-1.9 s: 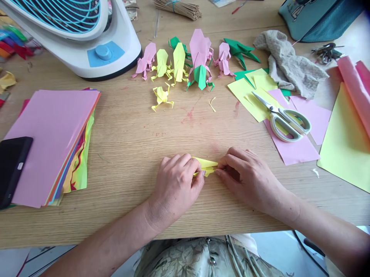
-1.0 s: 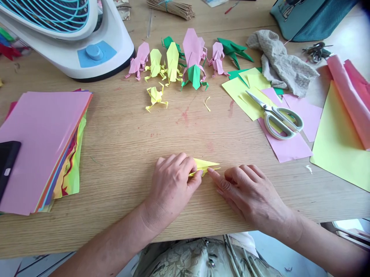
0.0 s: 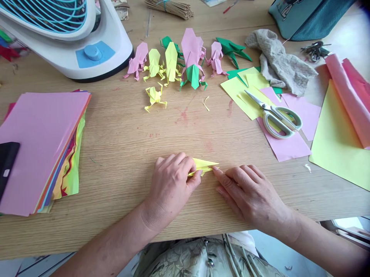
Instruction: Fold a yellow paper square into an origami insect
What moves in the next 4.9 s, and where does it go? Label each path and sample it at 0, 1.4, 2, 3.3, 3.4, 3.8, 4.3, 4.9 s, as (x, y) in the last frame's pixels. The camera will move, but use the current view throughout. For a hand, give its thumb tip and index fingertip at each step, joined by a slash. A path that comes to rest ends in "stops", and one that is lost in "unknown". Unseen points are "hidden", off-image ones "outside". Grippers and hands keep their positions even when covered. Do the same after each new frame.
partly folded yellow origami paper: (200, 165) (200, 166) (200, 165) (196, 165) (196, 165) (196, 166) (200, 168) (187, 169)
left hand: (195, 169)/(191, 175) (195, 169)/(191, 174) (196, 170)/(192, 174) (187, 170)/(184, 176) (187, 170)/(184, 175) (187, 170)/(183, 172) (189, 168)/(191, 171) (179, 171)/(183, 168)
right hand: (220, 187)/(213, 169) (219, 189)/(215, 170) (214, 192)/(203, 178) (213, 189)/(200, 175) (212, 189)/(200, 175) (214, 190)/(202, 175) (217, 189)/(207, 175) (210, 188)/(189, 173)

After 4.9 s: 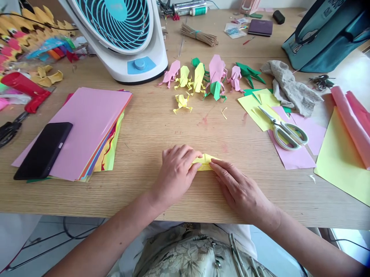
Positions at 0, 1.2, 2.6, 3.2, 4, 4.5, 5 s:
left hand: (199, 162)/(202, 161) (197, 170)/(196, 174) (191, 179)/(204, 168) (189, 184)/(199, 171) (190, 184)/(201, 171) (191, 183)/(201, 170) (210, 200)/(210, 168)
right hand: (224, 181)/(209, 164) (221, 182)/(208, 169) (221, 181)/(207, 167) (218, 183)/(206, 169) (215, 183)/(206, 176) (213, 183)/(205, 178) (238, 171)/(224, 164)

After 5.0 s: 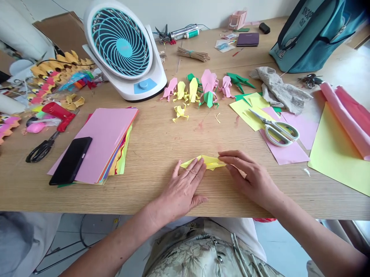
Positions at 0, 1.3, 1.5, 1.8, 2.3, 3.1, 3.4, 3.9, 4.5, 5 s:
partly folded yellow origami paper: (206, 162) (206, 161) (207, 161) (209, 163) (209, 159) (207, 152) (201, 157) (203, 173) (204, 172) (205, 169)
left hand: (208, 197)/(207, 168) (212, 197)/(209, 167) (211, 196)/(209, 167) (207, 196)/(210, 169) (193, 164)/(193, 148) (212, 149)/(206, 146) (208, 150)/(208, 155) (208, 164)/(208, 158) (209, 163)/(203, 167) (205, 161)/(201, 165)
right hand: (229, 168)/(216, 163) (219, 181)/(215, 166) (225, 179)/(223, 164) (233, 171)/(226, 162) (226, 162)/(223, 164) (230, 156)/(225, 152) (221, 147)/(212, 139) (209, 161)/(212, 165) (208, 161)/(211, 168) (208, 158)/(221, 165)

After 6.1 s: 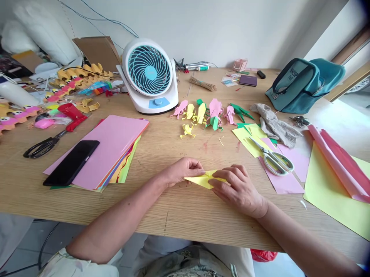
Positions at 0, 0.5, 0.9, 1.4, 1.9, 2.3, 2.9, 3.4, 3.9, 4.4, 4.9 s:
partly folded yellow origami paper: (206, 179) (203, 181) (208, 186) (209, 184) (206, 181) (205, 180) (207, 181) (208, 181) (207, 180) (204, 180) (204, 187)
left hand: (211, 174)/(201, 176) (204, 165)/(201, 172) (205, 187)/(210, 188) (204, 189)/(205, 190) (202, 188)/(202, 188) (202, 186)/(202, 188) (198, 180)/(201, 181) (205, 186)/(205, 189) (204, 187)/(203, 190) (200, 185)/(200, 188) (196, 189)/(196, 192)
right hand: (216, 186)/(210, 183) (216, 190)/(207, 190) (210, 195)/(207, 189) (212, 191)/(209, 188) (211, 185)/(210, 186) (212, 186)/(210, 185) (212, 189)/(215, 186) (212, 188)/(214, 186) (211, 188)/(210, 191) (210, 186)/(210, 192) (211, 192)/(212, 196)

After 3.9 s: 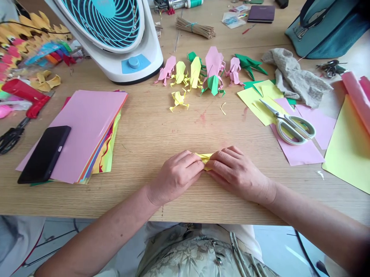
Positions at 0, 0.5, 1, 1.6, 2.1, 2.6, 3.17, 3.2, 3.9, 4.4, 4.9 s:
partly folded yellow origami paper: (205, 160) (202, 160) (202, 168) stops
left hand: (202, 168)/(202, 171) (197, 166)/(198, 169) (193, 172)/(193, 173) (194, 171)/(193, 173) (191, 169)/(191, 171) (189, 167)/(189, 169) (193, 168)/(192, 170) (193, 168)/(192, 170) (192, 167)/(188, 169) (186, 164)/(185, 168) (189, 167)/(187, 170)
right hand: (210, 169)/(209, 171) (209, 167)/(209, 172) (211, 173)/(212, 177) (209, 174)/(211, 177) (212, 176)/(213, 179) (212, 173)/(214, 177) stops

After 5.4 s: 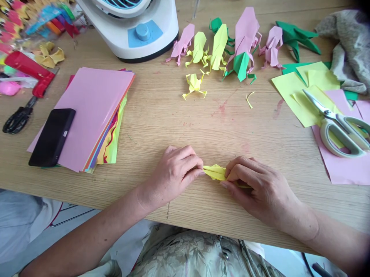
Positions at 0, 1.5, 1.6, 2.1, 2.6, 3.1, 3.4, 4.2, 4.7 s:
partly folded yellow origami paper: (216, 172) (216, 171) (216, 171) (216, 171) (216, 171) (217, 171) (217, 171) (220, 172) (224, 172)
left hand: (205, 170)/(200, 171) (196, 167)/(197, 172) (195, 167)/(196, 172) (201, 166)/(197, 170) (200, 163)/(197, 167) (209, 172)/(208, 167) (205, 166)/(208, 168) (211, 167)/(212, 172) (211, 166)/(212, 171)
right hand: (228, 180)/(231, 185) (227, 175)/(231, 182) (228, 175)/(231, 182) (228, 174)/(230, 182) (228, 173)/(231, 182) (229, 174)/(232, 182) (229, 174)/(232, 182) (229, 175)/(231, 182) (239, 176)/(238, 183)

